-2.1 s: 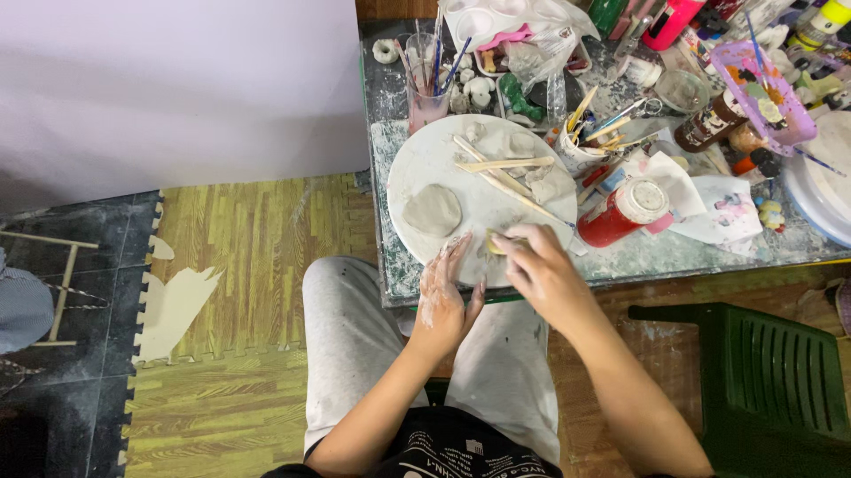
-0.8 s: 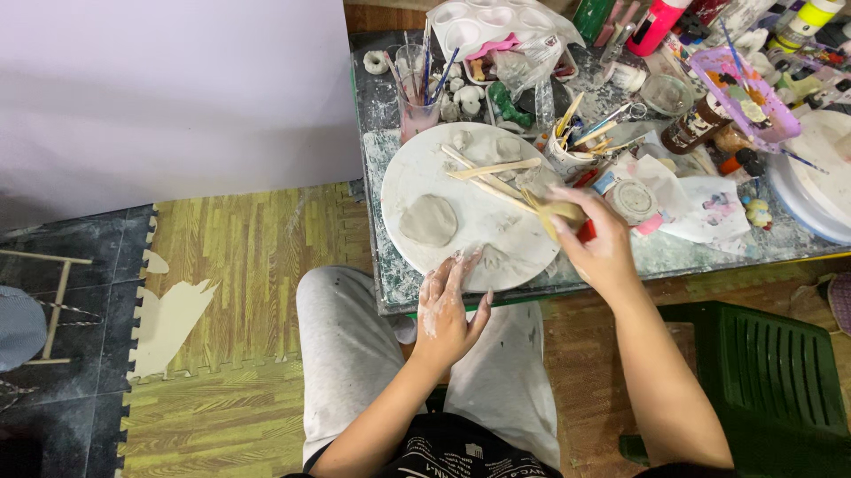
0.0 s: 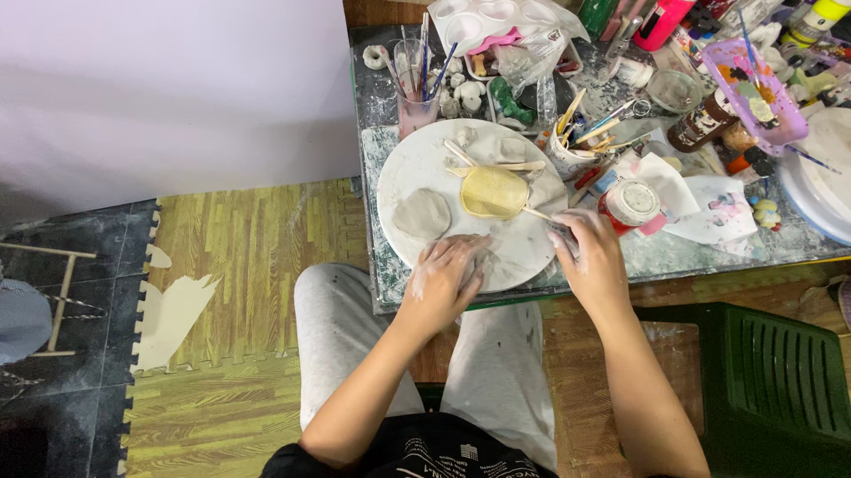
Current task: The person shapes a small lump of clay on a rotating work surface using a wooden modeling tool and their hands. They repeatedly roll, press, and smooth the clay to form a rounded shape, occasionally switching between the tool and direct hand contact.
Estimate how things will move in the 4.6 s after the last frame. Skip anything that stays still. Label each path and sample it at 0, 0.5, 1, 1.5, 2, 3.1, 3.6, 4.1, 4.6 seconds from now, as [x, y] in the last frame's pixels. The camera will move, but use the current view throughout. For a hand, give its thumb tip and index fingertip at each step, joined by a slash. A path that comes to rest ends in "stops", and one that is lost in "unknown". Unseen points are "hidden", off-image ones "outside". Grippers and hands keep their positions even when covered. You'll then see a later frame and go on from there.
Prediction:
yellow sponge: [493, 193] [493, 193] [493, 193] [463, 125] [448, 145] [438, 152] stops
wooden modeling tool: [500, 166] [500, 166] [500, 166] [500, 166] [490, 173] [531, 295] [519, 295] [524, 294] [546, 287]
left hand: [485, 275]/[488, 239] [475, 219]/[482, 197] [464, 168]/[459, 147] [442, 117]/[443, 110] [445, 150]/[442, 142] [469, 268]/[482, 244] [464, 274]/[475, 236] [464, 275]/[465, 224] [473, 286]/[467, 227]
right hand: [552, 236]/[558, 219] [538, 241]/[550, 224] [561, 249]/[564, 234] [530, 254]/[537, 243] [501, 189]/[505, 169] [521, 299]/[518, 287] [498, 290]/[500, 281] [508, 287]/[509, 281] [527, 275]/[525, 272]

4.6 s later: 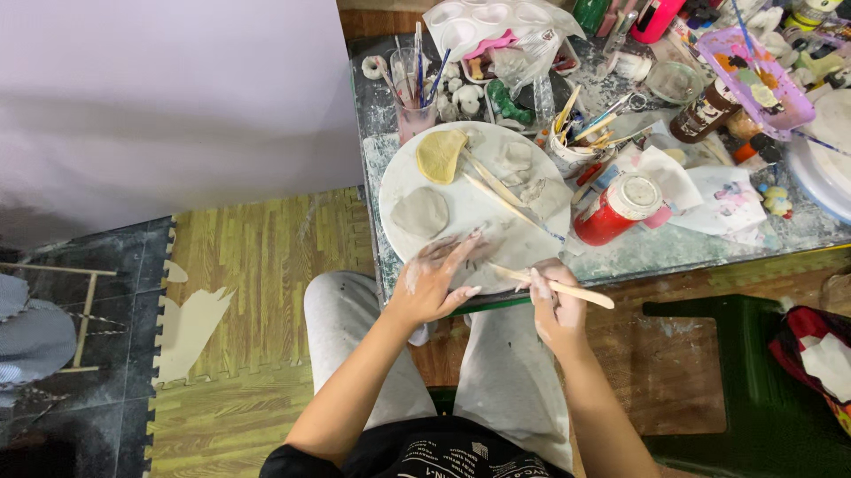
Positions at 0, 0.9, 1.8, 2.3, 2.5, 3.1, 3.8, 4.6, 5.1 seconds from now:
wooden modeling tool: [553, 285] [586, 276] [615, 252] [551, 259] [561, 270] [540, 264] [560, 262] [611, 276] [578, 260]
left hand: [480, 287]/[472, 229] [475, 285]/[489, 244] [480, 279]/[470, 238] [466, 275]/[468, 238] [467, 275]/[465, 237] [470, 272]/[470, 236] [479, 275]/[480, 242] [475, 286]/[481, 249] [473, 290]/[485, 253]
right hand: [535, 274]/[533, 272] [588, 270]/[573, 265] [585, 287]/[582, 251] [532, 252]/[527, 252] [539, 264]/[537, 266] [527, 260]/[526, 263] [544, 258]/[544, 262] [602, 277]/[614, 260] [575, 251]/[545, 235]

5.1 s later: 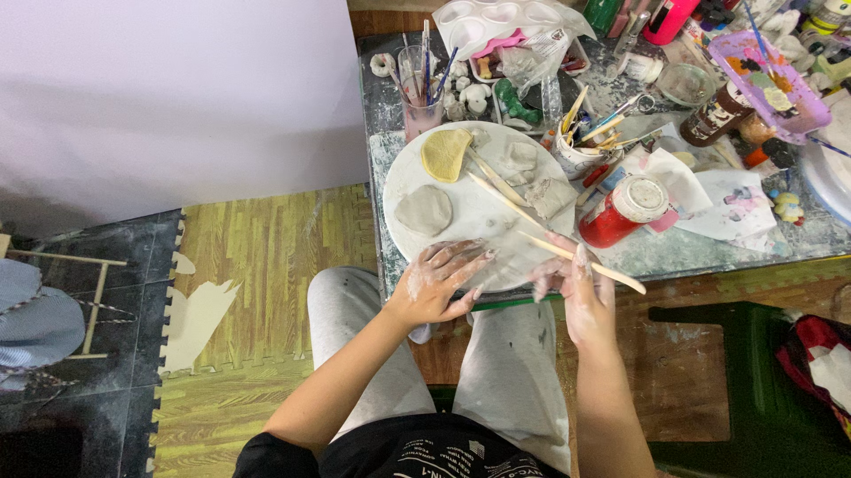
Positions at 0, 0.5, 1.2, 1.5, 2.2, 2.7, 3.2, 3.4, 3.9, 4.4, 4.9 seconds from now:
wooden modeling tool: [582, 262] [539, 270] [567, 281] [558, 276] [555, 273] [583, 266] [574, 278] [567, 287] [577, 293] [563, 298] [551, 302]
left hand: [476, 290]/[488, 253] [477, 292]/[475, 251] [483, 293]/[486, 246] [485, 291]/[489, 241] [482, 289]/[475, 237] [484, 290]/[485, 240] [490, 292]/[492, 245] [490, 292]/[489, 244] [493, 288]/[493, 246] [495, 296]/[498, 255] [501, 299]/[503, 253]
right hand: [579, 253]/[550, 236] [528, 262]/[527, 264] [549, 275]/[546, 277] [544, 271]/[542, 269] [541, 273]/[541, 270] [571, 268]/[566, 265] [561, 271]/[561, 270] [554, 276]/[558, 276] [563, 280]/[567, 282] [552, 275]/[556, 275] [539, 282]/[546, 291]

